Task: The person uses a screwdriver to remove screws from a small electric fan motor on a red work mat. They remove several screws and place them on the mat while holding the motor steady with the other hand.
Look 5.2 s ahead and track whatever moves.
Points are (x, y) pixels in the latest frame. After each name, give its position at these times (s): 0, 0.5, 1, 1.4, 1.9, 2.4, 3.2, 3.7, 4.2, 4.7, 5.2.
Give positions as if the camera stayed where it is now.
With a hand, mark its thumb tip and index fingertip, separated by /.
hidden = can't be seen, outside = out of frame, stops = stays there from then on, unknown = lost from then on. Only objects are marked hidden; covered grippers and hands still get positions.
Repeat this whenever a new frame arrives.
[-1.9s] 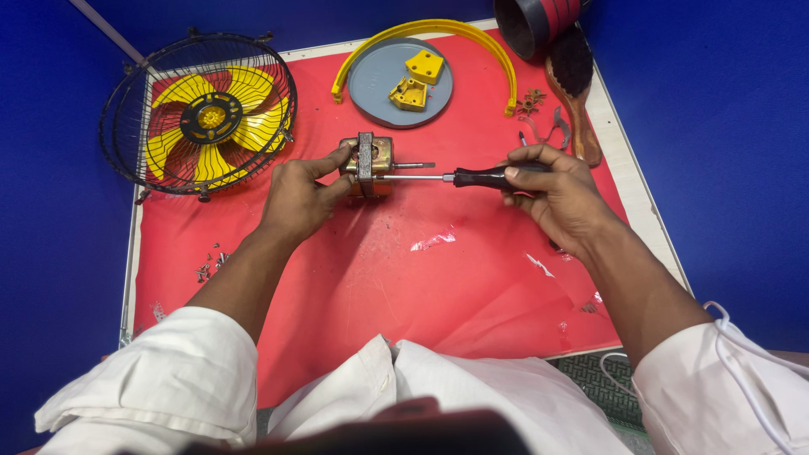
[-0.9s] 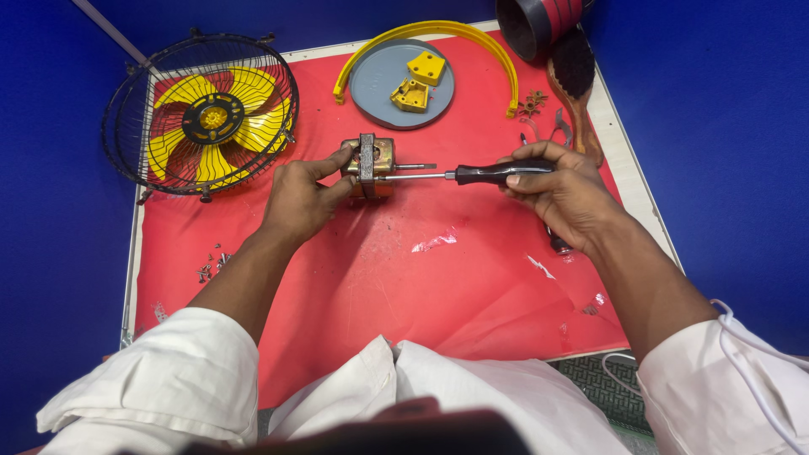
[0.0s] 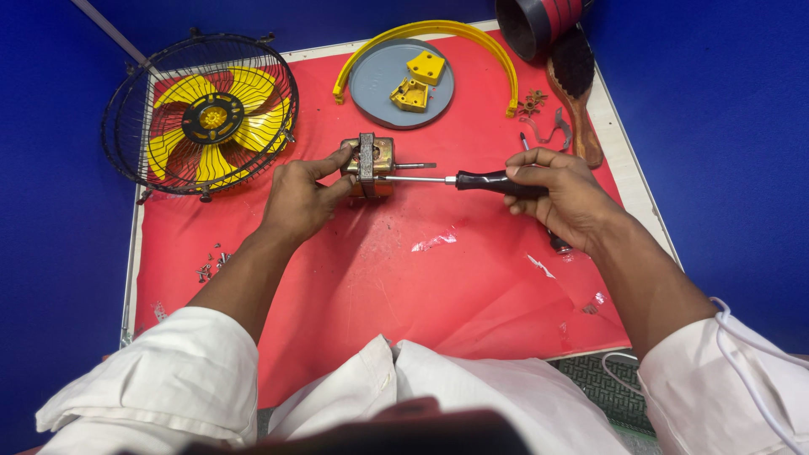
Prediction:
right hand: (516, 173)/(512, 169) (508, 180)/(507, 172) (512, 174)/(510, 161) (516, 157)/(504, 164) (509, 175)/(505, 172) (513, 177)/(510, 168) (512, 175)/(499, 173) (511, 159)/(490, 172) (511, 159)/(492, 171) (508, 160)/(502, 169) (511, 169)/(506, 173)

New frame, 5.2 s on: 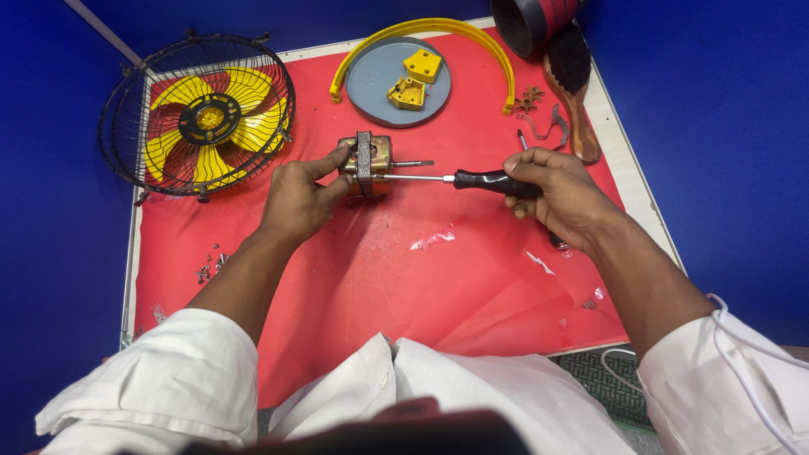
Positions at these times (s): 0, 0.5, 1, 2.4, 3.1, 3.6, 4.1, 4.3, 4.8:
right hand: (510, 167)/(505, 170) (506, 173)/(505, 166) (510, 178)/(508, 165) (511, 161)/(506, 158) (519, 159)/(511, 160) (507, 182)/(501, 171) (505, 173)/(498, 177) (509, 181)/(510, 166) (510, 186)/(512, 159)

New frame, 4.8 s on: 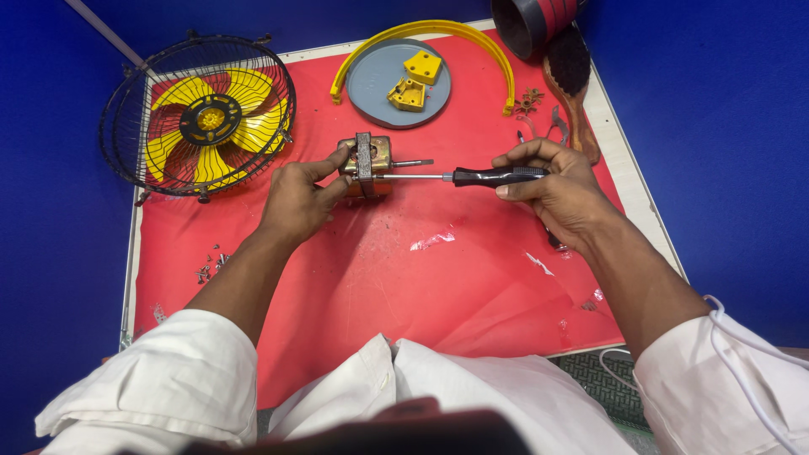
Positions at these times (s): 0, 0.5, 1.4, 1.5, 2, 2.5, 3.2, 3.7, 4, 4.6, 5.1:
left hand: (344, 182)/(344, 149) (343, 181)/(345, 150) (350, 183)/(345, 148) (350, 184)/(345, 150) (347, 183)/(345, 149) (348, 182)/(345, 149) (351, 185)/(347, 151) (349, 183)/(347, 149) (352, 182)/(349, 149) (350, 178)/(346, 148) (348, 180)/(334, 175)
right hand: (509, 188)/(511, 160) (515, 187)/(515, 161) (514, 178)/(513, 153) (514, 171)/(508, 154) (511, 173)/(506, 156) (512, 168)/(508, 155) (507, 172)/(509, 162) (508, 167)/(504, 168) (507, 162)/(504, 164) (506, 176)/(507, 170) (507, 161)/(502, 168)

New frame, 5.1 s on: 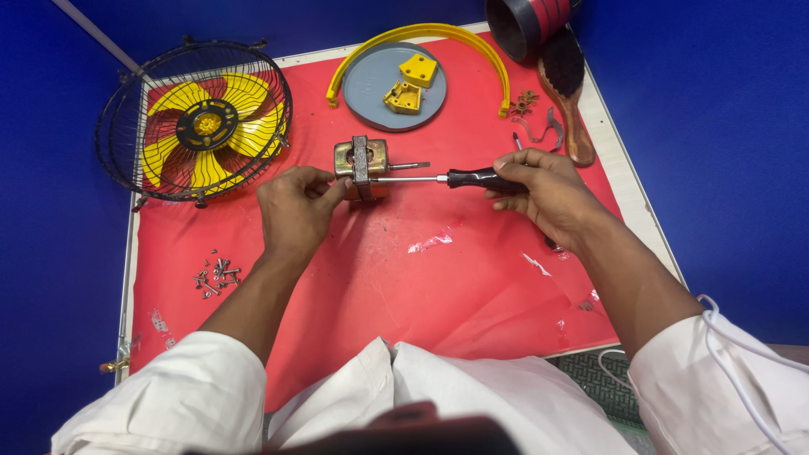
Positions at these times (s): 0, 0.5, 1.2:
right hand: (502, 163)/(497, 170) (500, 189)/(498, 164) (500, 169)/(492, 174)

